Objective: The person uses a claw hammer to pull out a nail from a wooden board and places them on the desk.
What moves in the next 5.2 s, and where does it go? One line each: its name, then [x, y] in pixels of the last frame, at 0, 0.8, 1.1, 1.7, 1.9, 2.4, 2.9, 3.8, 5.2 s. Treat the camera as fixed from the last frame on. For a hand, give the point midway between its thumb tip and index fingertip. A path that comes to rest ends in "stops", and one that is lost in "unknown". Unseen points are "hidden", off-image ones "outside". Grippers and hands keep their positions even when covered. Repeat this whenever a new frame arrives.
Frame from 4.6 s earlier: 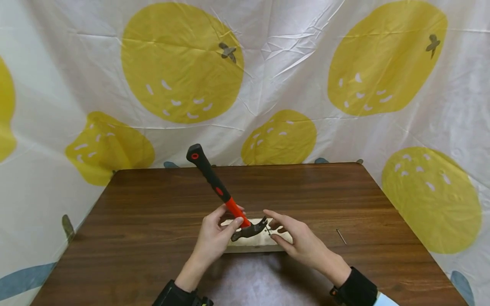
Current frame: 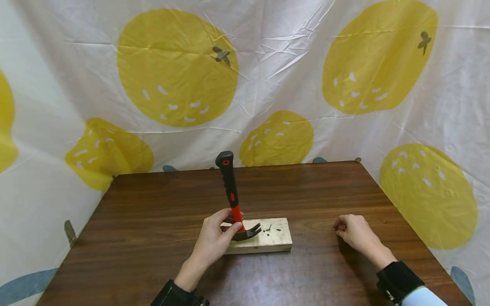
red and black claw hammer: [234, 203] [236, 204] [237, 203] [243, 203] [248, 203] [257, 201] [263, 200] [265, 201] [252, 201]
left hand: [240, 215] [239, 215] [240, 214] [243, 215] [246, 215] [252, 214] [257, 212] [259, 212] [253, 212]
right hand: [325, 225] [312, 223] [291, 225] [279, 234] stops

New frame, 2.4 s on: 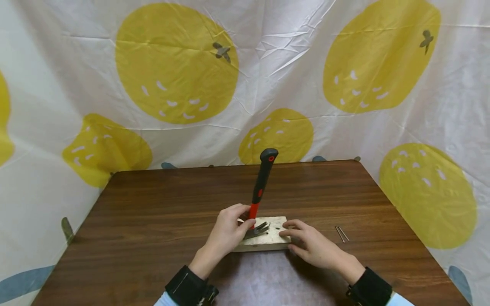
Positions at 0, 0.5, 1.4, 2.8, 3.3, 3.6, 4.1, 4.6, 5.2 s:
red and black claw hammer: [256, 200] [263, 199] [264, 200] [251, 200] [246, 199] [244, 199] [239, 199] [234, 199] [238, 196]
right hand: [277, 233] [277, 234] [278, 234] [277, 234] [277, 234] [277, 234] [277, 234] [278, 224] [270, 218]

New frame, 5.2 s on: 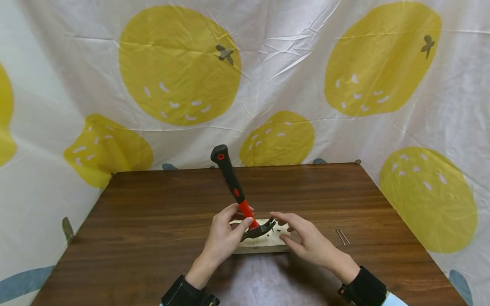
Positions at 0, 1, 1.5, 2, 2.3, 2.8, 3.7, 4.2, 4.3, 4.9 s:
red and black claw hammer: [240, 197] [249, 203] [250, 204] [249, 205] [247, 205] [243, 206] stops
thin metal nail: [272, 224] [278, 238] [278, 239] [281, 233] [290, 229] [308, 228] hidden hidden hidden hidden
left hand: [250, 210] [256, 217] [257, 219] [255, 220] [253, 220] [249, 219] [246, 222] stops
right hand: [271, 220] [270, 233] [271, 234] [276, 227] [282, 225] [299, 227] [327, 229] stops

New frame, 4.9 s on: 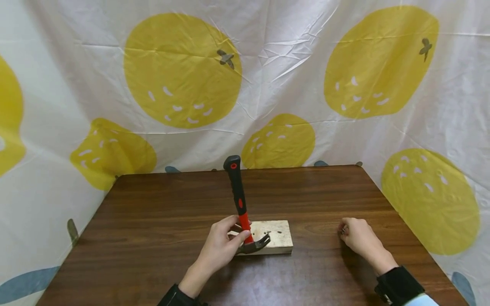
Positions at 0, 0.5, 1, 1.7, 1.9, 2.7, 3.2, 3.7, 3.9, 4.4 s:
red and black claw hammer: [241, 209] [248, 211] [255, 212] [264, 212] [267, 214] [269, 219] [272, 217] [274, 217] [273, 216] [276, 214]
left hand: [247, 223] [252, 224] [259, 225] [268, 224] [269, 223] [270, 223] [272, 222] [273, 220] stops
right hand: [329, 228] [307, 223] [272, 230] [263, 227] [263, 226] [264, 226] [265, 226] [263, 225] [265, 224] [270, 224]

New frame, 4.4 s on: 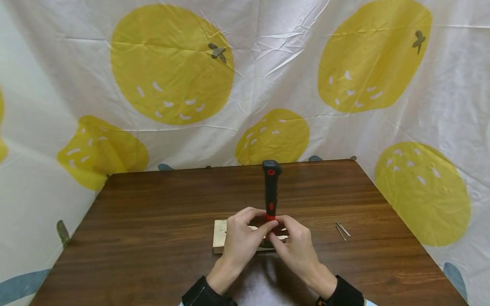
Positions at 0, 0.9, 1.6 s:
red and black claw hammer: [271, 211] [300, 204] [314, 215]
left hand: [269, 215] [251, 217] [230, 225]
right hand: [265, 221] [290, 215] [309, 232]

